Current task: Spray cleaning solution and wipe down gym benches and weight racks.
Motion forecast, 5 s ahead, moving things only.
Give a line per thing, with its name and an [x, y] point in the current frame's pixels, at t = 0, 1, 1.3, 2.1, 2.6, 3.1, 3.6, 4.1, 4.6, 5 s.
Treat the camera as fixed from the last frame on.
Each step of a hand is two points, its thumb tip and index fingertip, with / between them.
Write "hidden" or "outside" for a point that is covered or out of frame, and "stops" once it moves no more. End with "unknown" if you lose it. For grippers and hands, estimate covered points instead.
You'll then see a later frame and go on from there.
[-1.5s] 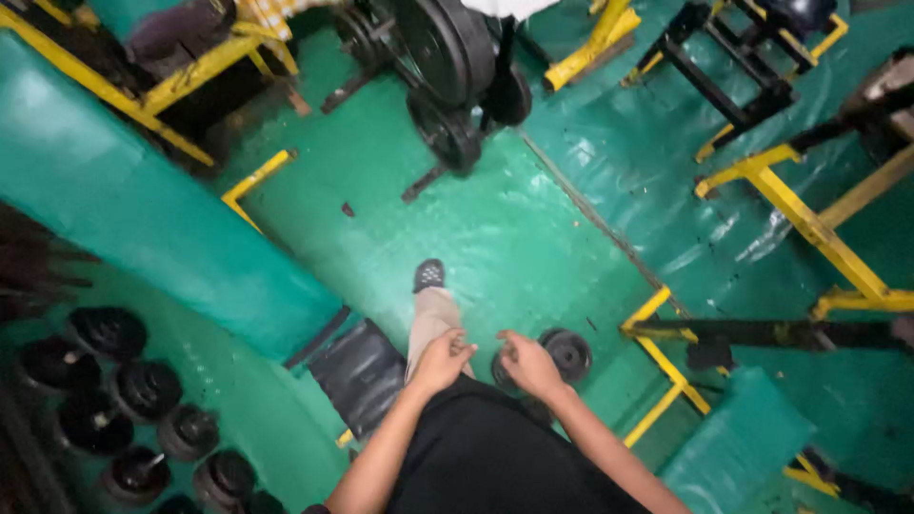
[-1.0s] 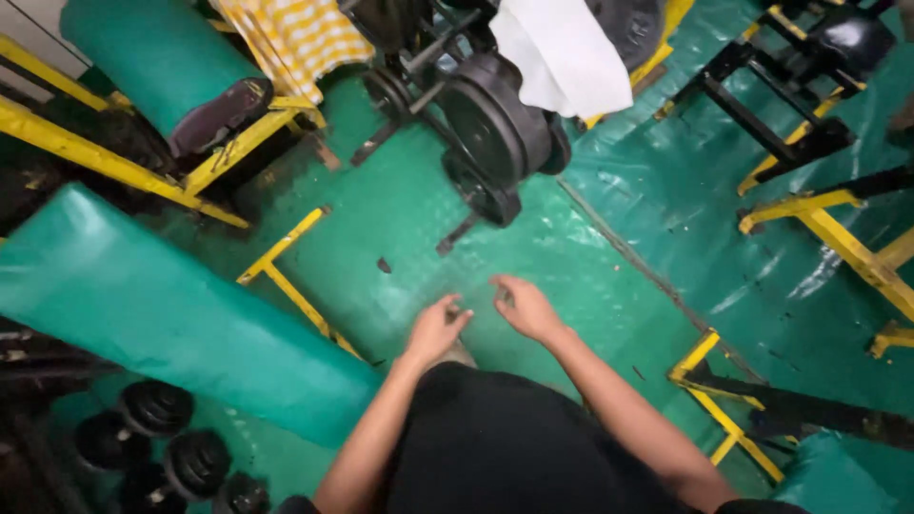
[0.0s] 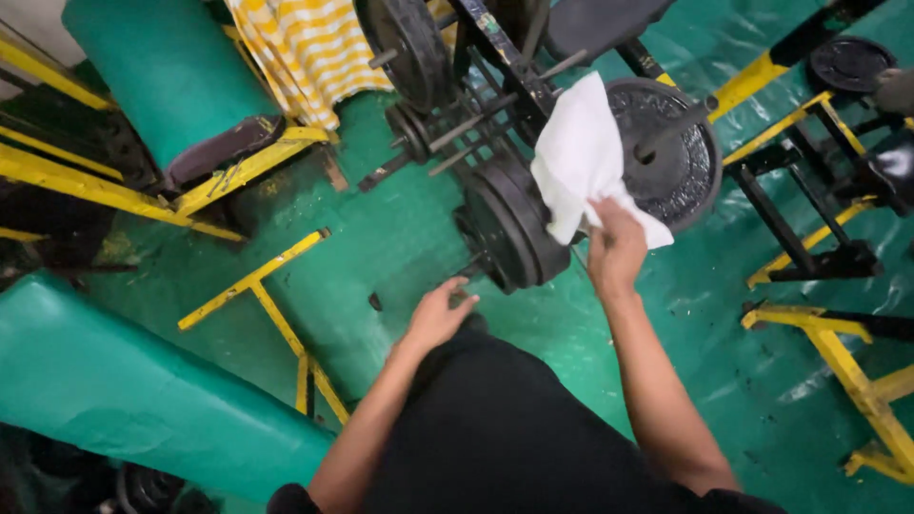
white cloth: [586, 160] [407, 213] [317, 224] [439, 260] [452, 255] [460, 272] [466, 273] [488, 276] [492, 298] [561, 256]
left hand: [475, 300]/[465, 279] [330, 150]/[334, 153] [360, 169]/[359, 169] [339, 162]/[381, 179] [353, 211]/[384, 196] [399, 244]/[399, 221] [379, 231]/[380, 221] [387, 238]/[373, 196] [394, 260]/[388, 257] [442, 180]/[442, 176]
right hand: [597, 228]/[592, 202] [443, 180]/[453, 169] [338, 205]/[359, 145] [514, 169]/[470, 171] [542, 234]/[502, 230] [510, 272]/[503, 252] [545, 257]/[539, 252] [582, 271]/[576, 263] [586, 301]/[589, 292] [678, 262]/[695, 251]

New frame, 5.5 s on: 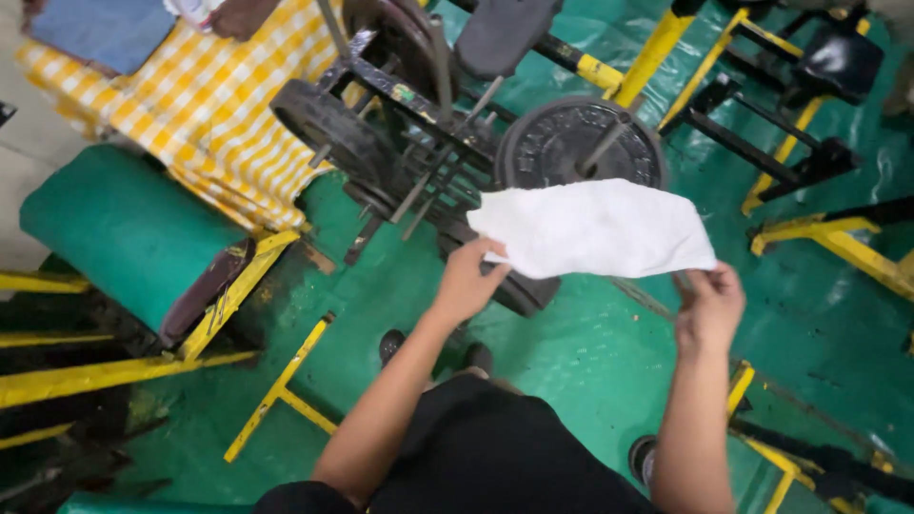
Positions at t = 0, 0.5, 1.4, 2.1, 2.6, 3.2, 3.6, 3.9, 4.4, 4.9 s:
white cloth: [594, 230] [597, 295] [517, 346] [505, 310] [489, 319] [466, 334] [457, 351] [447, 345] [443, 320] [434, 299]
left hand: [508, 267]/[502, 253] [555, 340]/[555, 300] [509, 331]/[502, 331] [438, 286]/[431, 289] [492, 314]/[495, 309] [476, 315]/[483, 317] [466, 334]/[469, 334] [423, 337]/[426, 313] [430, 313]/[432, 291] [420, 316]/[416, 297]
right hand: [694, 269]/[705, 263] [655, 317]/[658, 305] [552, 377]/[566, 360] [611, 334]/[599, 314] [494, 337]/[493, 320] [476, 333]/[486, 318] [462, 352]/[481, 328] [480, 367]/[471, 347] [471, 323]/[454, 315] [450, 283]/[439, 272]

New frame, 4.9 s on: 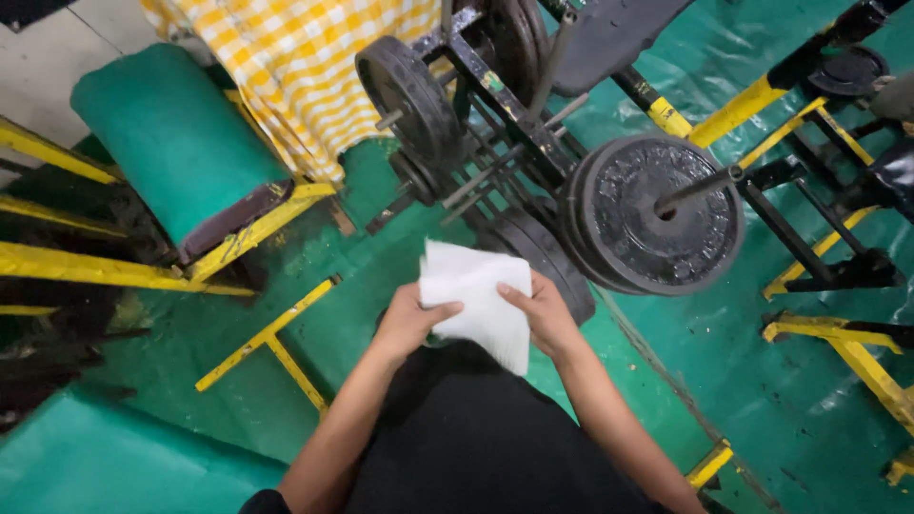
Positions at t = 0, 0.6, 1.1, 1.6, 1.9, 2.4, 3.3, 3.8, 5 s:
white cloth: [478, 297] [407, 156] [412, 132] [429, 201] [428, 184] [444, 261] outside outside outside
spray bottle with blue trigger: outside outside outside outside outside [387, 219] [543, 507] outside outside
left hand: [459, 309]/[458, 289] [376, 154]/[373, 137] [353, 38]/[344, 38] outside outside [381, 229]/[420, 219] outside outside outside
right hand: [502, 286]/[491, 271] [457, 172]/[470, 169] [456, 117]/[428, 102] [470, 190]/[456, 185] [471, 176]/[460, 169] [488, 292]/[476, 254] outside outside outside

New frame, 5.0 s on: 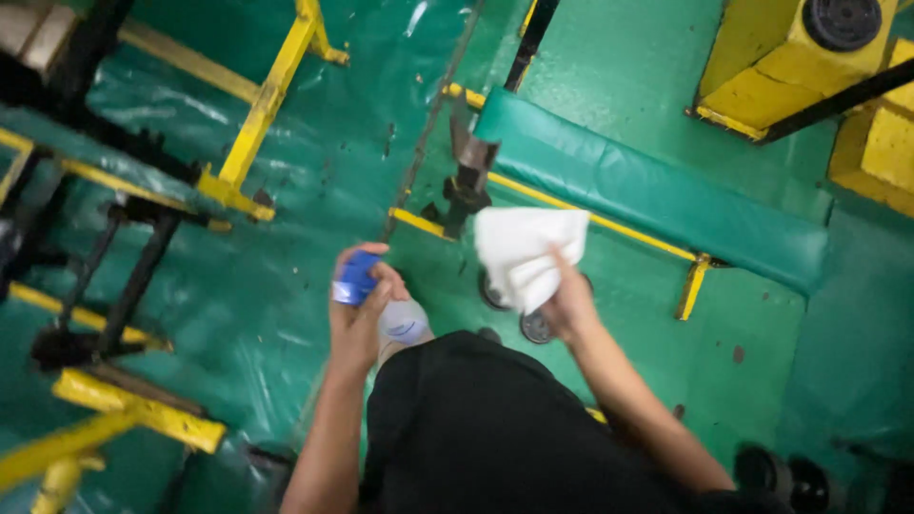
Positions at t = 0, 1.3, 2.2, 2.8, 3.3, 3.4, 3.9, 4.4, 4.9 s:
white cloth: [526, 253] [577, 203] [456, 233] [482, 194] [581, 210] [552, 153] [469, 147] [490, 151] [459, 145]
spray bottle with blue trigger: [383, 303] [446, 159] [319, 99] [286, 65] [290, 71] [297, 75] [337, 97] [301, 92] [296, 79]
left hand: [394, 281]/[381, 248] [477, 173]/[462, 172] [356, 116]/[357, 124] [343, 99]/[349, 107] [334, 99]/[339, 106] [339, 101]/[344, 108] [358, 113]/[363, 121] [309, 103]/[322, 110] [344, 107]/[355, 113]
right hand: [554, 246]/[534, 236] [649, 199]/[614, 169] [482, 231]/[477, 225] [528, 204]/[520, 176] [592, 200]/[599, 206] [515, 161]/[552, 152] [470, 135]/[478, 121] [501, 142]/[496, 128] [425, 161]/[458, 141]

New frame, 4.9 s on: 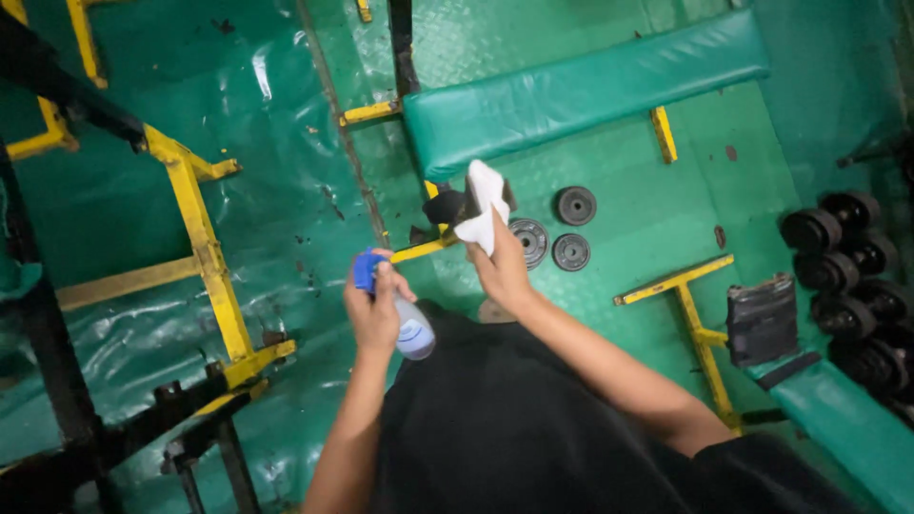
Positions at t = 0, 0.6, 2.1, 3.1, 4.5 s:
white cloth: [483, 204] [508, 262] [528, 194] [495, 179] [487, 281]
spray bottle with blue trigger: [397, 308] [398, 319] [460, 284] [377, 327] [423, 286]
left hand: [384, 261]/[389, 254] [386, 276]/[394, 268] [435, 242]/[437, 239] [373, 281]/[377, 279] [462, 282]/[444, 267]
right hand: [469, 241]/[476, 200] [542, 246]/[535, 242] [540, 208]/[523, 203] [500, 220]/[510, 158] [555, 233]/[476, 217]

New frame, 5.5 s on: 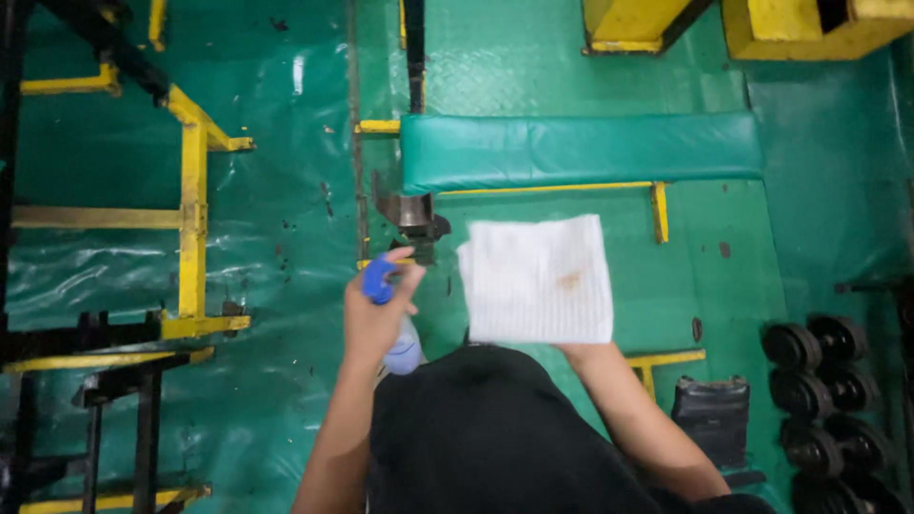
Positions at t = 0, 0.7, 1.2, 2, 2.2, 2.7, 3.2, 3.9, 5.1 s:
white cloth: [537, 280] [423, 218] [478, 229] [398, 187] [370, 180] [446, 258] [401, 188] [418, 336] [423, 290]
spray bottle with blue trigger: [394, 321] [285, 320] [244, 298] [304, 261] [312, 261] [295, 256] [265, 311] [349, 348] [466, 321]
left hand: [422, 276]/[414, 253] [315, 279]/[313, 259] [279, 265]/[282, 246] [325, 232]/[321, 207] [332, 229]/[327, 207] [325, 224]/[323, 203] [301, 283]/[300, 275] [389, 331]/[381, 309] [430, 334]/[417, 294]
right hand: [573, 250]/[529, 234] [421, 201]/[440, 203] [495, 221]/[484, 229] [393, 201]/[387, 192] [380, 166]/[368, 190] [481, 246]/[459, 247] [417, 174]/[398, 197] [432, 317]/[427, 306] [472, 319]/[487, 278]

